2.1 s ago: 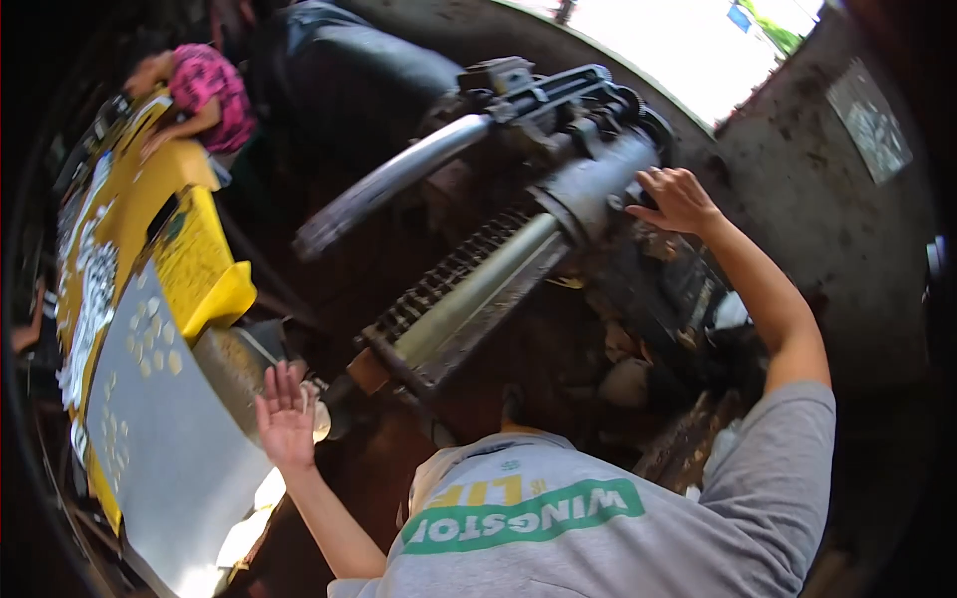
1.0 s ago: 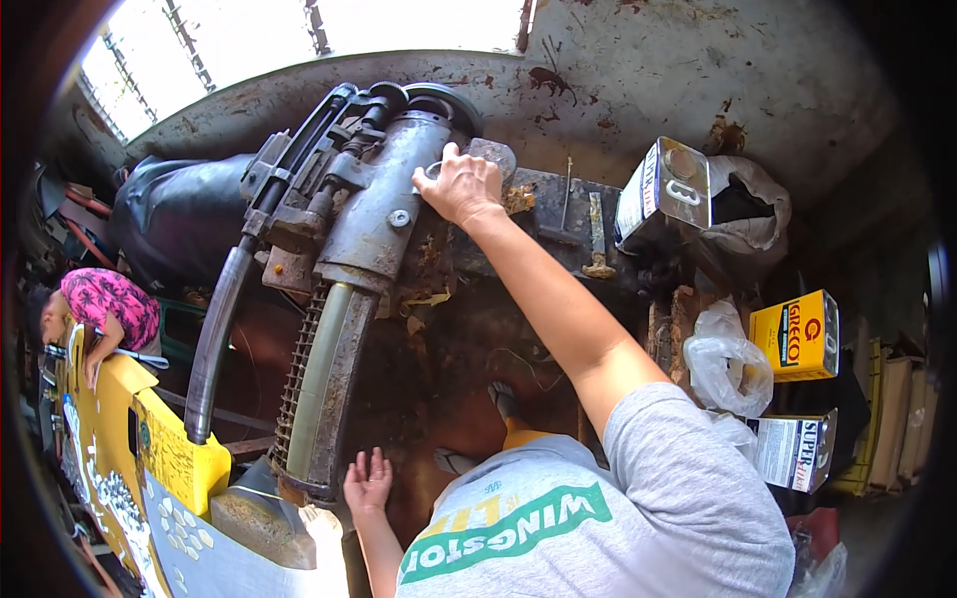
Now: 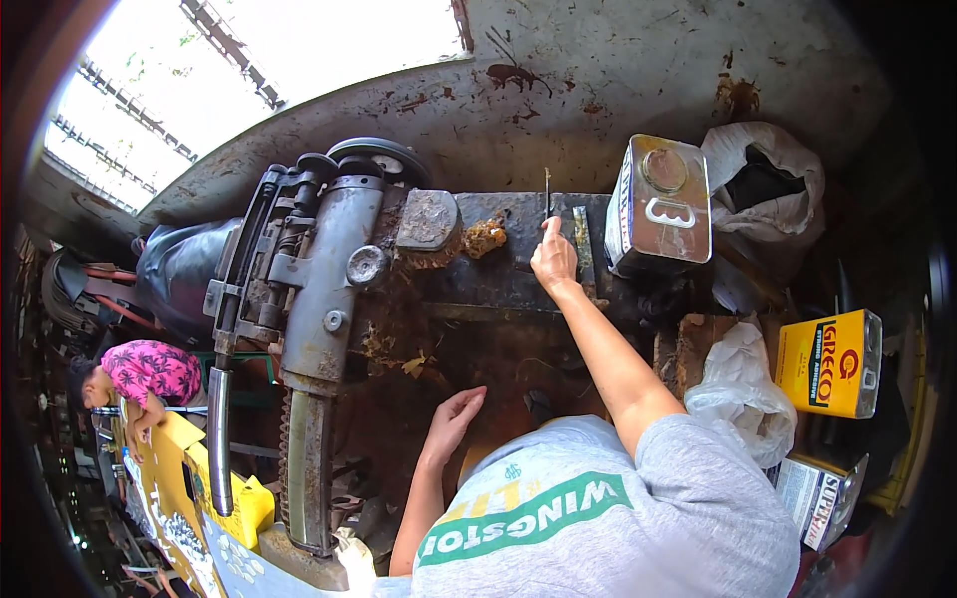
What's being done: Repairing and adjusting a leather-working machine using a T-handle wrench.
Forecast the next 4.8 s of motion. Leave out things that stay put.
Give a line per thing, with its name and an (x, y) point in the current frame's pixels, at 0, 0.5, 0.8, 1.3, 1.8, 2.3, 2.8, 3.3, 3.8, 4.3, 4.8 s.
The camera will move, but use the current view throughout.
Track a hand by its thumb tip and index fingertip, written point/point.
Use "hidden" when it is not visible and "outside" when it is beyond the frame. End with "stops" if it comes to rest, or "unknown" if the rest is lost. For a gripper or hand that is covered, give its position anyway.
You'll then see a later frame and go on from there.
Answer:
T-handle wrench: (547, 212) (542, 213) (544, 221) (532, 208) (532, 196) (550, 198) (514, 174) (523, 187) (458, 196) (467, 192) (534, 209)
grey metal glue pot lid: (428, 220) (428, 220) (428, 220) (428, 220) (428, 220) (434, 219) (439, 218) (444, 217) (411, 202) (426, 205) (441, 222)
left hand: (483, 399)/(486, 391) (500, 304)/(487, 287) (519, 294)/(509, 277) (497, 317)/(492, 289) (413, 229)/(415, 190) (489, 226)/(488, 195) (473, 200)/(464, 190) (427, 243)/(450, 196) (406, 241)/(426, 165) (408, 244)/(436, 169) (419, 257)/(453, 188)
right hand: (542, 245)/(549, 225) (548, 244)/(553, 219) (546, 257)/(550, 235) (532, 233)/(533, 208) (515, 218)/(509, 209) (542, 203)/(539, 199) (512, 165)/(512, 159) (513, 176)/(510, 170) (460, 219)/(456, 211) (472, 203)/(469, 196) (531, 237)/(535, 229)

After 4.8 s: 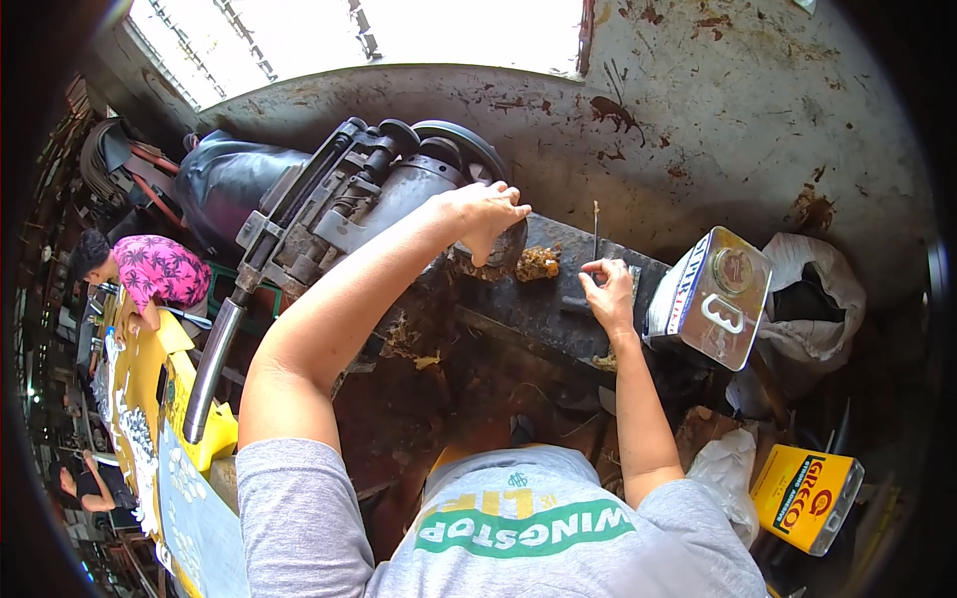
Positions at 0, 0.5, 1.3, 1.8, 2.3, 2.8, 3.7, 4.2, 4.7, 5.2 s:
T-handle wrench: (595, 254) (596, 250) (593, 260) (547, 276) (565, 274) (622, 251) (818, 371) (841, 332) (810, 329) (827, 340)
glue-crusted hammer: hidden hidden hidden hidden hidden hidden hidden hidden (704, 287) (723, 281)
left hand: (471, 261)/(526, 205) (467, 267)/(528, 208) (536, 319)/(527, 305) (525, 276)/(500, 269) (516, 277)/(490, 265) (525, 312)/(516, 289) (679, 396)/(658, 331) (732, 362)/(728, 328) (704, 344)/(706, 304) (730, 308)/(716, 292)
right hand: (582, 277)/(588, 271) (573, 278)/(596, 263) (588, 288)/(599, 272) (553, 303)/(557, 285) (562, 298)/(573, 283) (613, 293)/(630, 272) (801, 395)/(809, 381) (836, 353)/(839, 342) (804, 349)/(807, 338) (820, 360)/(824, 345)

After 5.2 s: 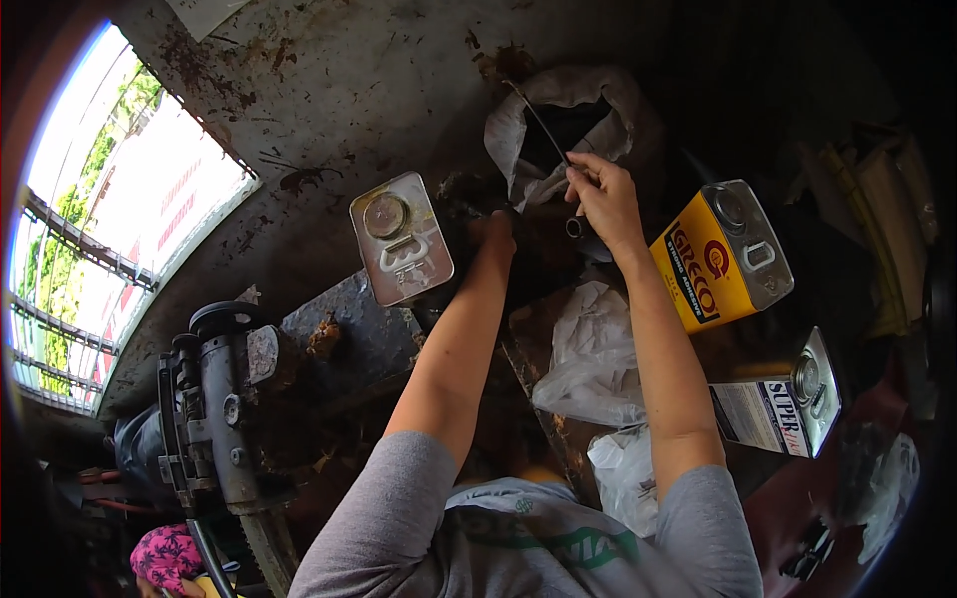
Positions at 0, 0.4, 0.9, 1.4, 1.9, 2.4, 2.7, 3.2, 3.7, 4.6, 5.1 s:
T-handle wrench: (559, 149) (589, 137) (444, 166) (246, 267) (224, 313) (244, 308) (268, 297) (286, 294) (271, 324) (266, 356) (258, 365)
glue-crusted hammer: (478, 202) (505, 146) (418, 129) (212, 218) (197, 270) (221, 261) (251, 250) (273, 244) (255, 274) (258, 299) (252, 307)
silver Super adhesive can marked 3: (402, 239) (402, 239) (402, 239) (402, 239) (428, 240) (454, 187) (493, 195) (482, 244) stops
flat metal scraper with glue-caked end: (414, 329) (414, 329) (414, 329) (414, 329) (414, 329) (414, 329) (414, 329) (414, 329) (414, 329) (420, 300) (393, 245)
left hand: (503, 213)/(486, 213) (526, 178)/(504, 166) (390, 185)/(480, 183) (237, 251)/(289, 247) (220, 307)/(262, 292) (247, 303)/(285, 293) (273, 295)/(312, 287) (291, 290)/(331, 285) (277, 321)/(315, 314) (278, 364)/(309, 356) (275, 375)/(301, 363)
right hand: (569, 170)/(564, 156) (592, 159)/(584, 144) (473, 205)/(482, 199) (365, 225)/(411, 154) (398, 238)/(434, 149) (431, 176)/(482, 91) (474, 200)/(499, 111) (466, 248)/(497, 158) (423, 274)/(438, 214) (431, 321)/(432, 284) (407, 276)/(410, 225)

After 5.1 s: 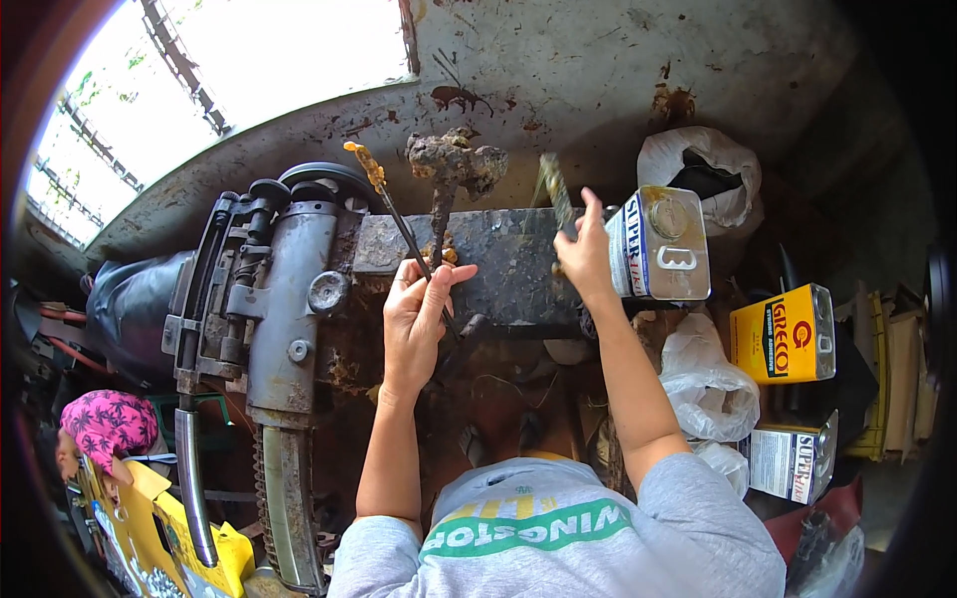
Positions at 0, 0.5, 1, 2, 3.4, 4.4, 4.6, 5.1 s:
T-handle wrench: (416, 250) (414, 256) (453, 257) (574, 264) (551, 227) (530, 262) (530, 265) (535, 272)
glue-crusted hammer: (449, 182) (453, 191) (482, 198) (509, 232) stops
left hand: (448, 270)/(470, 270) (446, 278)/(470, 279) (478, 272)/(500, 278) (521, 277)/(508, 263) stops
right hand: (562, 235)/(587, 193) (557, 209)/(572, 180) (546, 227)/(562, 212) (572, 292)/(571, 280) (549, 248)/(554, 228) (535, 296)/(537, 269) (535, 301)/(537, 273) (541, 310)/(542, 284)

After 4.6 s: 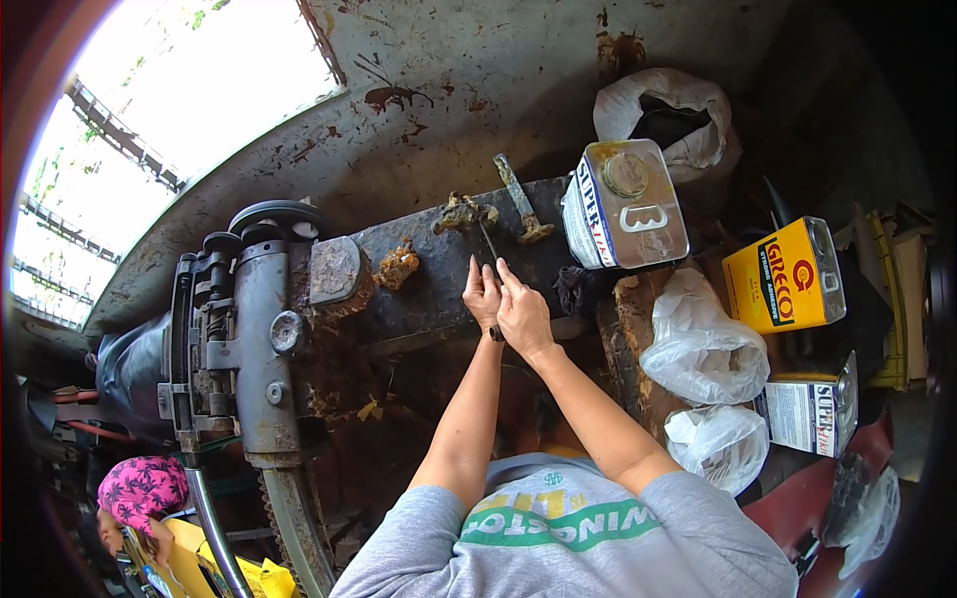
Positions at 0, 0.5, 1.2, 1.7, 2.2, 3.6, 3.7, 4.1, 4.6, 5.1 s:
T-handle wrench: (493, 254) (500, 260) (517, 274) (530, 283) (505, 229) (513, 280) (513, 282) (525, 251) (531, 200) (531, 231)
right hand: (506, 290)/(503, 260) (514, 298)/(510, 271) (518, 304)/(523, 288) (537, 314)/(539, 306) (512, 246)/(507, 249) (535, 305)/(517, 310) (537, 310)/(521, 314) (528, 274)/(530, 278) (532, 205)/(529, 207) (551, 257)/(533, 261)

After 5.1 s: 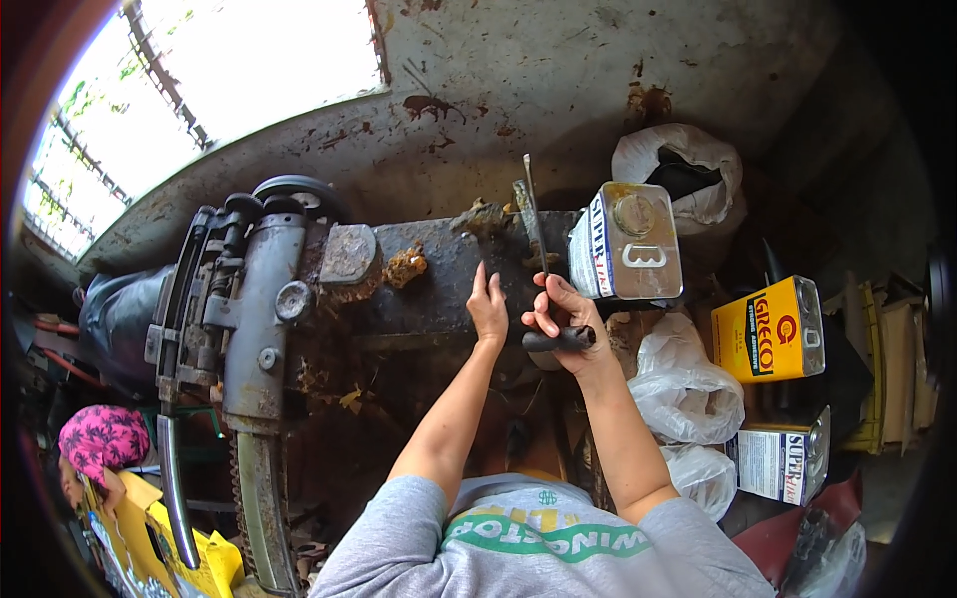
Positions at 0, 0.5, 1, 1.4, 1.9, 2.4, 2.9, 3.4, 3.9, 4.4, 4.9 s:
T-handle wrench: (541, 251) (553, 312) (476, 258) (237, 480) (150, 551) (169, 558) (186, 566) (183, 557) (184, 562) (182, 552) (183, 551)
left hand: (498, 276)/(483, 263) (503, 279)/(476, 265) (481, 372)/(480, 363) (278, 495)/(229, 470) (170, 558)/(155, 549) (197, 559)/(178, 552) (209, 561)/(191, 556) (210, 554)/(201, 553) (208, 558)/(198, 555) (205, 551)/(193, 545) (210, 552)/(196, 543)
right hand: (556, 278)/(538, 279) (561, 317)/(553, 315) (505, 295)/(499, 279) (264, 445)/(246, 460) (101, 503)/(87, 474) (154, 571)/(161, 570) (178, 578)/(160, 578) (170, 572)/(170, 575) (170, 573)/(180, 574) (164, 559)/(174, 558) (171, 558)/(176, 557)

